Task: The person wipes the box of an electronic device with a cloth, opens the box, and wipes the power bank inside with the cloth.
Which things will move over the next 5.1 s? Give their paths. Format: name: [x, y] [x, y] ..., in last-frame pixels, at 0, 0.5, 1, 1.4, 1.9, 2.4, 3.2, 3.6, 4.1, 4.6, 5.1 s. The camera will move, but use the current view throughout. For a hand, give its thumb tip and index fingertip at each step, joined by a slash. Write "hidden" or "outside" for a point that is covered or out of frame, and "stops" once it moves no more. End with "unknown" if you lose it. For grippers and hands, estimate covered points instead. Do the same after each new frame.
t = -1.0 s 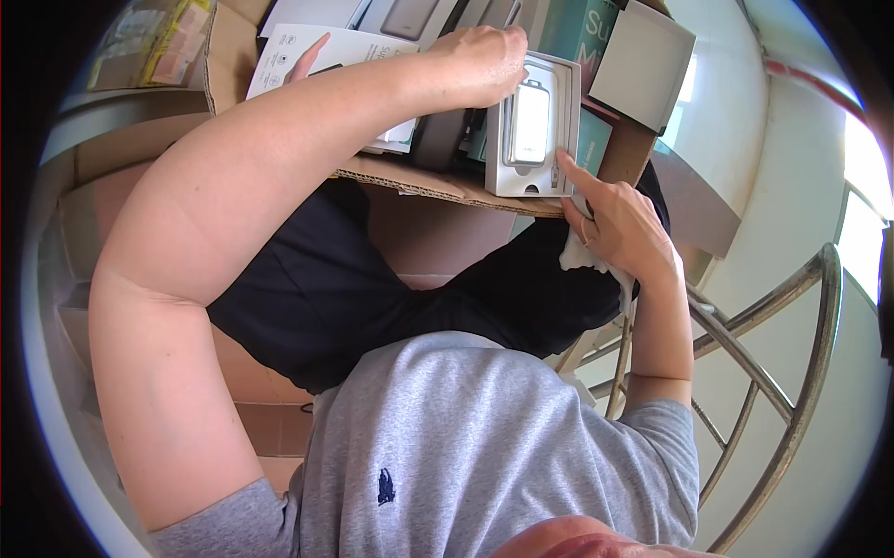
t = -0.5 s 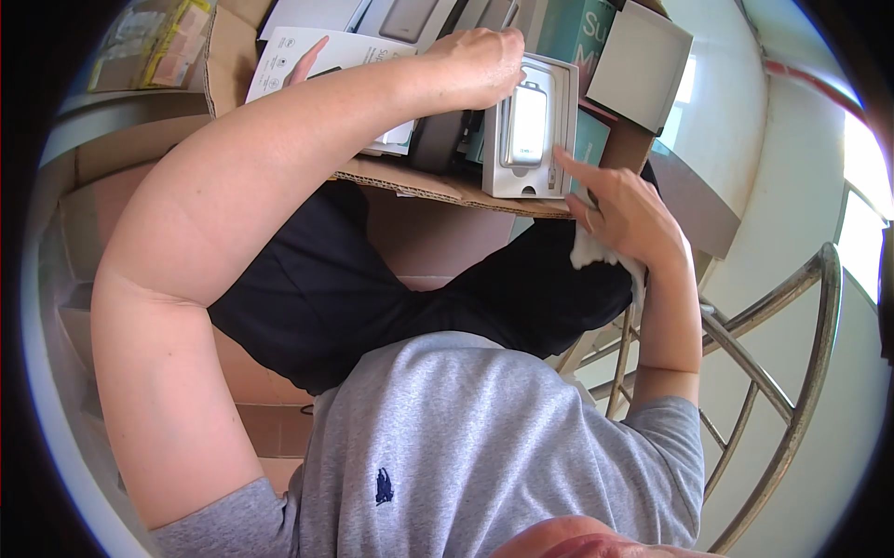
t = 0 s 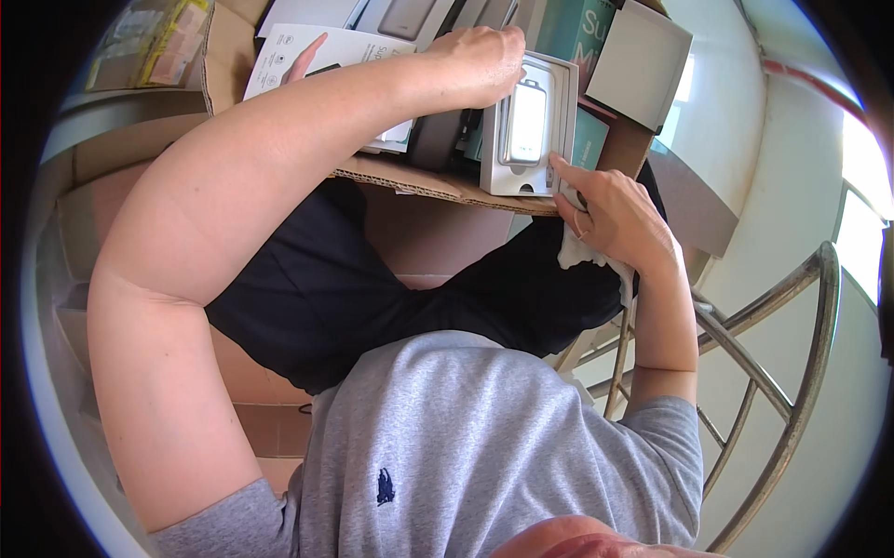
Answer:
white wiping cloth: [585, 252] [591, 234] [589, 229] [586, 186] [583, 201] [582, 193] [548, 156] [563, 153] [572, 153] stops
right hand: [574, 203]/[557, 163] [579, 185]/[561, 133] [578, 181]/[559, 129] [575, 135]/[558, 81] [574, 147]/[558, 91] [572, 137]/[557, 82] [553, 106]/[526, 64] [556, 103]/[527, 61] [549, 98]/[518, 61] [546, 102]/[516, 65] [549, 101]/[527, 63]

